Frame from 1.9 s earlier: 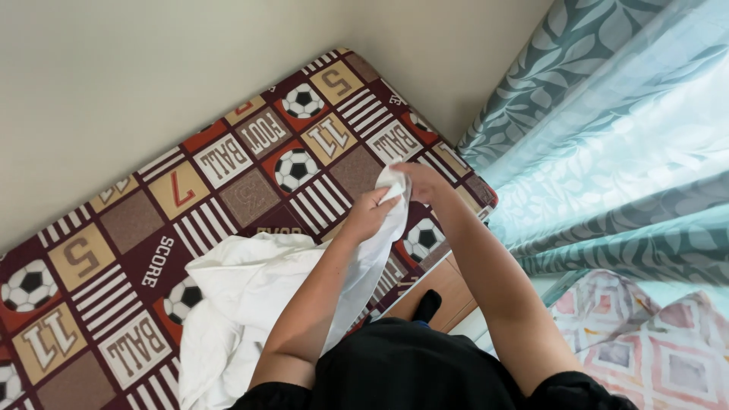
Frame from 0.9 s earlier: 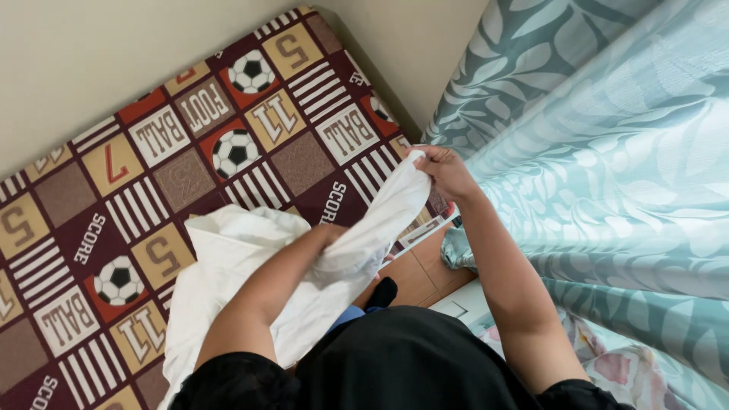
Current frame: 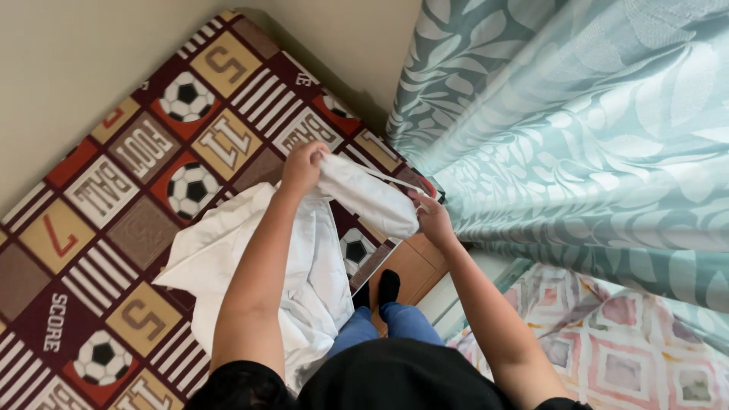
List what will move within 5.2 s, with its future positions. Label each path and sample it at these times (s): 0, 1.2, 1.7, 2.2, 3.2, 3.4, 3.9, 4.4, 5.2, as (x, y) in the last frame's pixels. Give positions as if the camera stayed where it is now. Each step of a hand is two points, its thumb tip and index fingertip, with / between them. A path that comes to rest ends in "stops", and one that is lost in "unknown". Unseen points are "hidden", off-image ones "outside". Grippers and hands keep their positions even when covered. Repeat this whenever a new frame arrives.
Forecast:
white quilted mattress protector: (290, 256) (228, 266) (223, 273) (235, 265) (259, 259) (268, 253) (272, 255) (221, 290) (196, 287)
left hand: (320, 153)/(326, 153) (354, 178)/(362, 175) (370, 175)/(376, 175) (344, 160)/(356, 146) (304, 219)/(307, 220) (322, 225)/(324, 226) (230, 214)/(211, 202) (169, 296)/(138, 303) (169, 307)/(172, 300)
right hand: (416, 209)/(409, 195) (413, 207)/(423, 208) (393, 216)/(405, 207) (396, 240)/(395, 239) (323, 189)/(324, 178) (337, 175)/(334, 159) (326, 188)/(320, 179) (197, 261)/(197, 254) (173, 277)/(192, 266)

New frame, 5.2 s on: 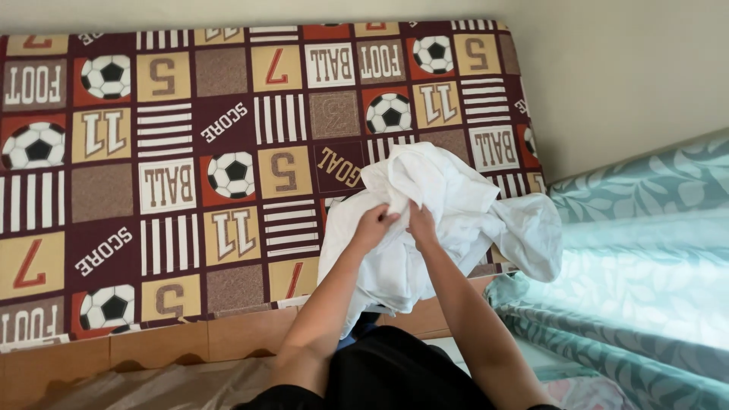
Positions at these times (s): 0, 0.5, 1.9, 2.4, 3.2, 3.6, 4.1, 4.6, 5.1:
white quilted mattress protector: (416, 216) (398, 216) (358, 138) (360, 148) (347, 174) (353, 178) (370, 168) (364, 173) (322, 182)
left hand: (398, 215)/(394, 211) (325, 150)/(327, 145) (313, 57)/(283, 23) (383, 205)/(380, 186) (333, 238)/(345, 231) (373, 241)/(377, 233) (446, 187)/(428, 188) (446, 193)/(442, 190) (427, 203)/(428, 203)
right hand: (410, 198)/(409, 199) (432, 231)/(425, 225) (343, 207)/(337, 211) (346, 202)/(352, 201) (457, 214)/(460, 209) (464, 202)/(467, 197) (463, 224)/(459, 220) (482, 210)/(482, 202) (447, 167)/(442, 178)

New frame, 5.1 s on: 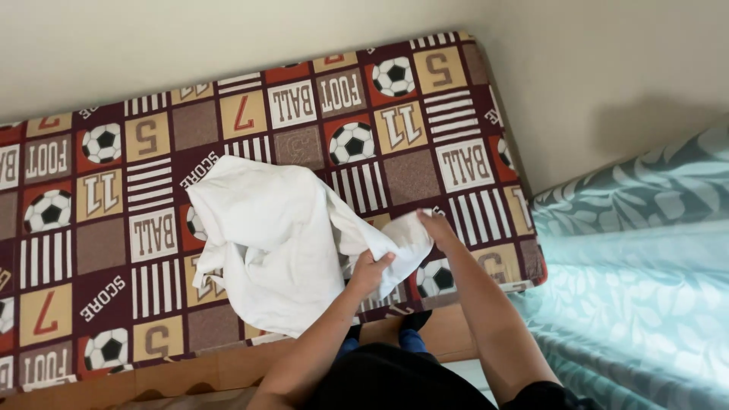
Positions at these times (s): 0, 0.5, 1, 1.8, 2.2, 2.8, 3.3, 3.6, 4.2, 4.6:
white quilted mattress protector: (285, 239) (321, 249) (306, 256) (321, 265) (315, 237) (259, 226) (273, 227) (267, 226) (243, 246) (277, 237)
left hand: (392, 254)/(395, 253) (389, 249)/(380, 254) (375, 265)/(358, 267) (321, 245)/(297, 230) (250, 210)/(244, 198) (279, 271)/(255, 269) (348, 264)/(348, 259) (352, 301)/(356, 294) (341, 262)/(337, 261) (364, 197)/(364, 199)
right hand: (418, 209)/(417, 218) (426, 193)/(423, 190) (360, 297)/(362, 283) (373, 252)/(372, 251) (379, 213)/(394, 199) (348, 243)/(347, 227) (357, 288)/(348, 274) (375, 223)/(354, 223) (367, 253)/(356, 235) (499, 224)/(498, 206)

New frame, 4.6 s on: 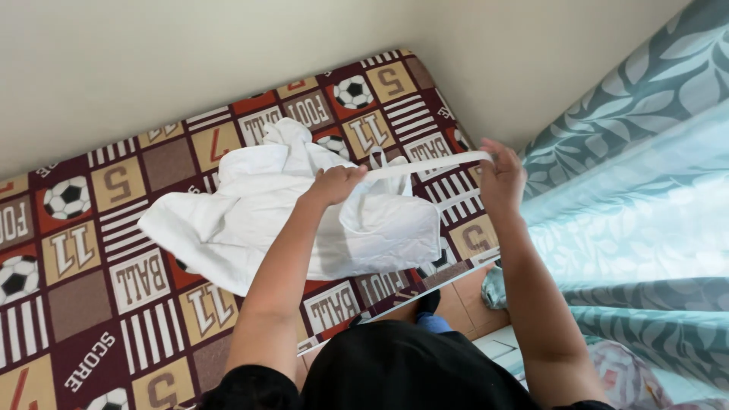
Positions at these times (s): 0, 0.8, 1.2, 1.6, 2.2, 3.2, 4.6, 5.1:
white quilted mattress protector: (290, 216) (341, 199) (336, 200) (331, 208) (343, 192) (349, 170) (392, 163) (388, 147)
left hand: (363, 168)/(360, 176) (397, 75)/(391, 88) (390, 64)/(383, 76) (392, 82)/(382, 90) (355, 106)/(351, 100) (370, 84)/(365, 65) (381, 87)/(376, 85) (368, 84)/(360, 89)
right hand: (485, 157)/(482, 142) (445, 184)/(446, 158) (432, 209)/(429, 174) (442, 146)/(436, 141) (434, 108)/(428, 105) (418, 105)/(416, 103) (428, 96)/(424, 99) (444, 93)/(441, 89)

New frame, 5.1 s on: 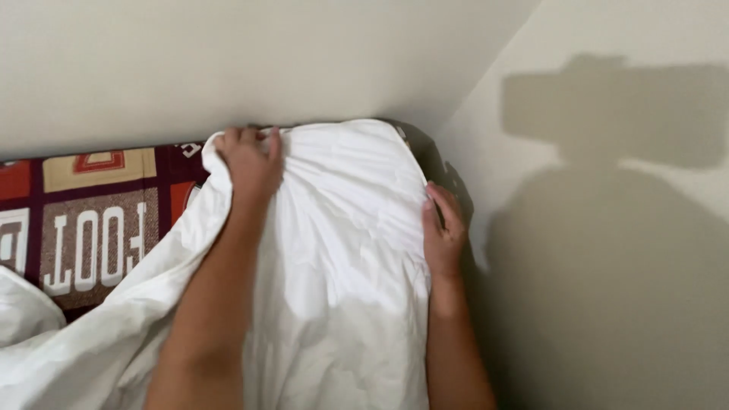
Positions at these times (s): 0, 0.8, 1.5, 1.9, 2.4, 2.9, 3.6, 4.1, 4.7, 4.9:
white quilted mattress protector: (279, 285) (190, 350) (165, 354) (135, 353) (142, 344) (91, 340) (117, 366) (140, 356) (152, 352) (156, 348)
left hand: (281, 130)/(267, 131) (332, 265)/(315, 217) outside/(275, 394) (253, 394)/(248, 349) (143, 337)/(97, 301) (172, 291)/(158, 256) (238, 175)/(220, 147) (240, 167)/(217, 130) (229, 148)/(233, 139) (229, 142)/(230, 135)
right hand: (435, 196)/(433, 182) (404, 204)/(420, 178) (410, 358)/(418, 337) (382, 359)/(408, 326) (360, 381)/(359, 340) (346, 280)/(352, 259) (372, 185)/(375, 163) (360, 152)/(365, 136) (366, 97)/(367, 123) (382, 119)/(376, 122)

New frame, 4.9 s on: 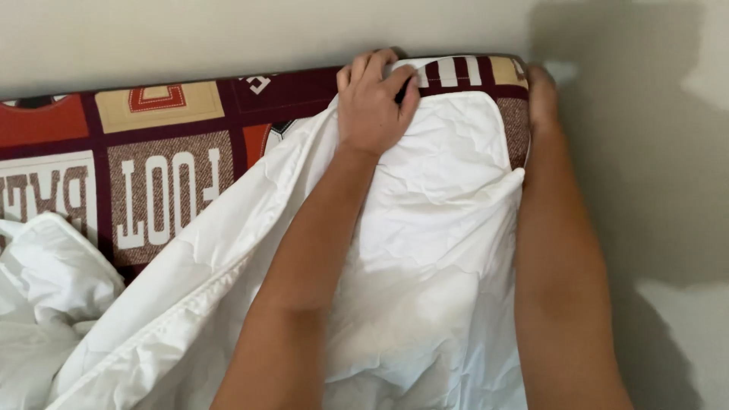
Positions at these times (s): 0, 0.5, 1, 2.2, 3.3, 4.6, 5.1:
white quilted mattress protector: (296, 273) (321, 266) (322, 247) (352, 234) (323, 192) (278, 218) (291, 242)
left hand: (414, 81)/(412, 73) (390, 56)/(369, 72) (392, 35)/(385, 41) (421, 0)/outside (332, 21)/(329, 10) (422, 217)/(414, 182) (425, 217)/(414, 186)
right hand: (531, 65)/(517, 66) (450, 102)/(500, 70) (503, 72)/(515, 62) (498, 77)/(516, 58) (493, 13)/(502, 10) (485, 155)/(513, 129) (530, 357)/(526, 326)

